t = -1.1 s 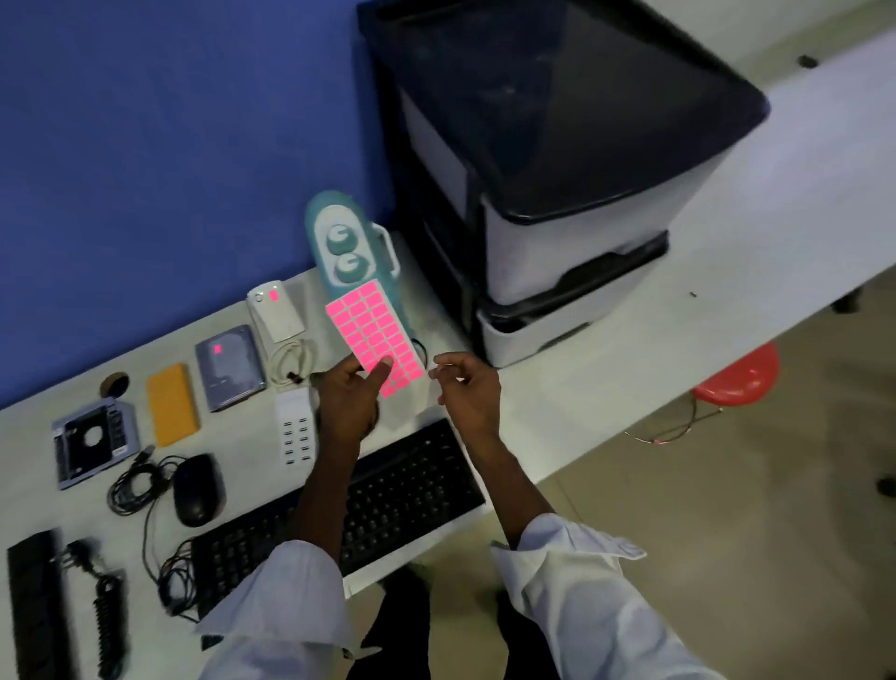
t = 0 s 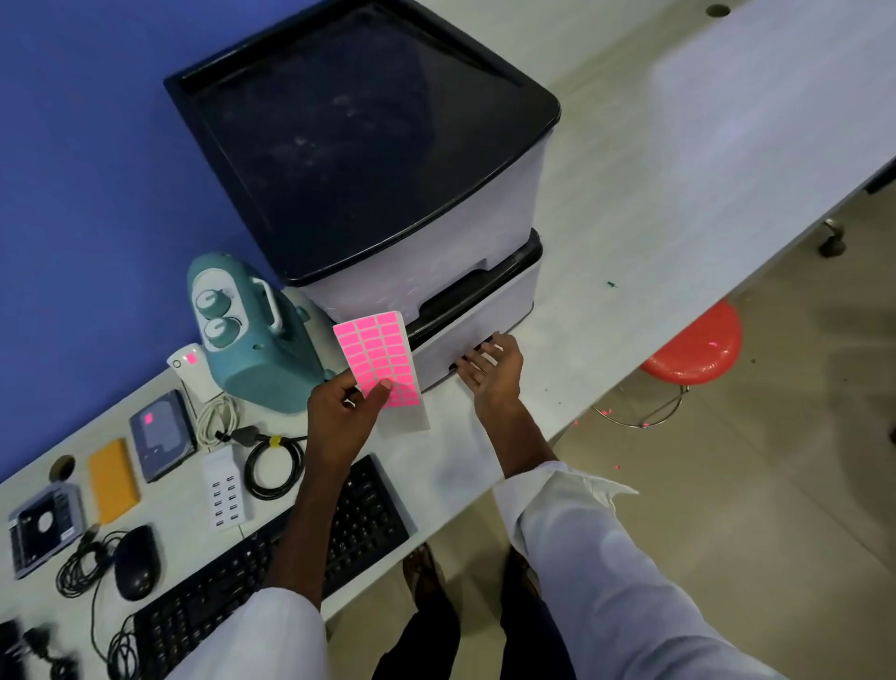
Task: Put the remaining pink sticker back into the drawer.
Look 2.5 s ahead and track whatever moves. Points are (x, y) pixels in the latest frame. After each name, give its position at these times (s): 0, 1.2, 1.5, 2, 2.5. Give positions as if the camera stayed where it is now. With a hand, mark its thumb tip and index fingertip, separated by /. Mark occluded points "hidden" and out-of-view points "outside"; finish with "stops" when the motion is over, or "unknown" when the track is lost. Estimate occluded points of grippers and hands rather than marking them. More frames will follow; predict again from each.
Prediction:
pink sticker sheet: (379, 363) (516, 353) (507, 358) (507, 358) hidden
translucent gray plastic drawer: (476, 331) (529, 375) (525, 379) (515, 370) (489, 321)
left hand: (388, 380)/(391, 376) (495, 365)/(496, 352) (463, 343)/(467, 317) (439, 346)/(432, 315) (433, 351)/(428, 311)
right hand: (490, 333)/(476, 341) (548, 398)/(535, 406) (533, 404)/(524, 400) (512, 391)/(507, 392) (453, 349)/(461, 345)

